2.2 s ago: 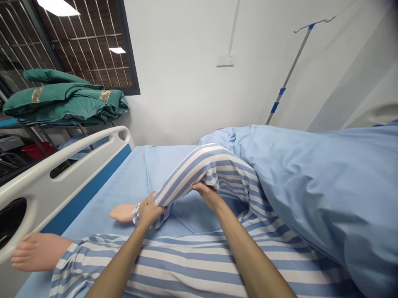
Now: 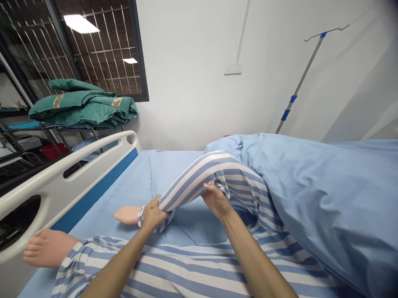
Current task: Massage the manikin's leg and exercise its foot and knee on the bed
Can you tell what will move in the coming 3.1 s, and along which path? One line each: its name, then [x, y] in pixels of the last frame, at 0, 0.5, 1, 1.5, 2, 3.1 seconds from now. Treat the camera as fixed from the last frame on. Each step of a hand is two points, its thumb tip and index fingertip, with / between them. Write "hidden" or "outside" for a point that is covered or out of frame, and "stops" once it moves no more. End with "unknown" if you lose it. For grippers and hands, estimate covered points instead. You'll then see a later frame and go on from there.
manikin leg in striped pajamas: [205, 170] [189, 172] [163, 196] [144, 197] [128, 209] hidden
manikin leg in striped pajamas: [183, 272] [183, 272] [183, 272] [183, 272] [183, 272] [186, 291]
left hand: [165, 208]/[161, 200] [158, 212]/[156, 203] [124, 214]/[128, 203] [120, 212]/[125, 199] [119, 218]/[125, 202] [101, 289]/[118, 251]
right hand: [203, 183]/[198, 177] [197, 189]/[195, 187] [177, 207]/[172, 205] [173, 215]/[172, 216] [170, 234]/[169, 236] unknown

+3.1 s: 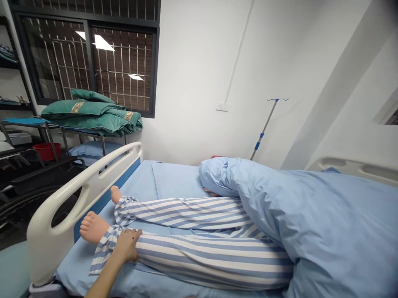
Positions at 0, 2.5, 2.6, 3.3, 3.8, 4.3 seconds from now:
manikin leg in striped pajamas: [193, 257] [218, 222] [217, 221] [216, 229] [197, 247] [198, 250]
left hand: [132, 258]/[141, 234] [175, 252]/[175, 229] [172, 253]/[173, 231] unknown

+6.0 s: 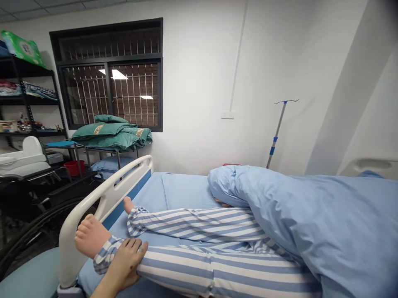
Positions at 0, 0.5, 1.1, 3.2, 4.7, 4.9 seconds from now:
manikin leg in striped pajamas: [208, 272] [211, 257] [226, 227] [199, 272] [202, 269] [202, 269]
left hand: [137, 270]/[148, 244] [147, 259]/[156, 235] [185, 258]/[182, 236] [135, 265]/[145, 247] [140, 257]/[145, 246] [142, 255]/[144, 245]
right hand: [165, 260]/[162, 254] [224, 285]/[216, 278] [237, 240]/[225, 227] [103, 220]/[97, 227] [150, 271]/[148, 247] [150, 272]/[148, 249]

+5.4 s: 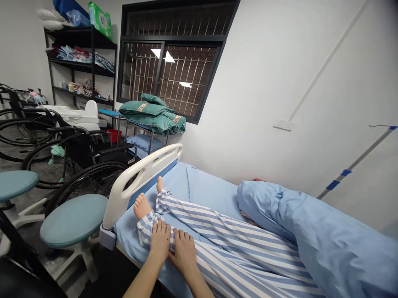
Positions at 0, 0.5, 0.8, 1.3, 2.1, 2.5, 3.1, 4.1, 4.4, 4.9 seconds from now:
manikin leg in striped pajamas: [215, 225] [215, 225] [215, 225] [215, 225] [210, 224] [211, 227] [214, 232] [218, 229] [219, 230] [222, 233]
left hand: [171, 246]/[170, 225] [169, 243]/[169, 225] [169, 243]/[169, 225] [171, 245]/[171, 225] [173, 250]/[171, 226] [173, 250]/[171, 225] [172, 251]/[171, 227] [143, 198]/[146, 199] [141, 199]/[141, 199] [141, 200]/[140, 201]
right hand: [172, 250]/[174, 230] [172, 252]/[175, 230] [172, 252]/[175, 230] [172, 250]/[174, 229] [159, 204]/[165, 197] unknown

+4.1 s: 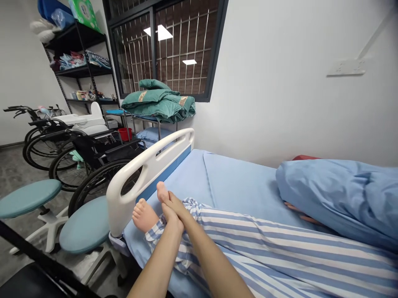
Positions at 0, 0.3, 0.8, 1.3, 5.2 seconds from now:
right hand: [162, 198]/[166, 198] [162, 206]/[173, 203] [168, 211]/[176, 207] [175, 217]/[177, 214] [178, 210]/[177, 208]

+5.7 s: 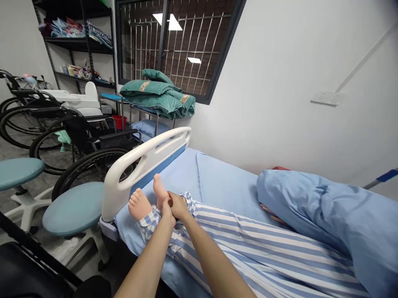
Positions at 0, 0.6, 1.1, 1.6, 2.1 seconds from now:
manikin leg in striped pajamas: [239, 232] [234, 227] [232, 223] [237, 228] [233, 226]
left hand: [171, 196]/[173, 196] [171, 197]/[174, 199] [172, 196]/[176, 199] [139, 189]/[143, 194] [156, 192]/[161, 195]

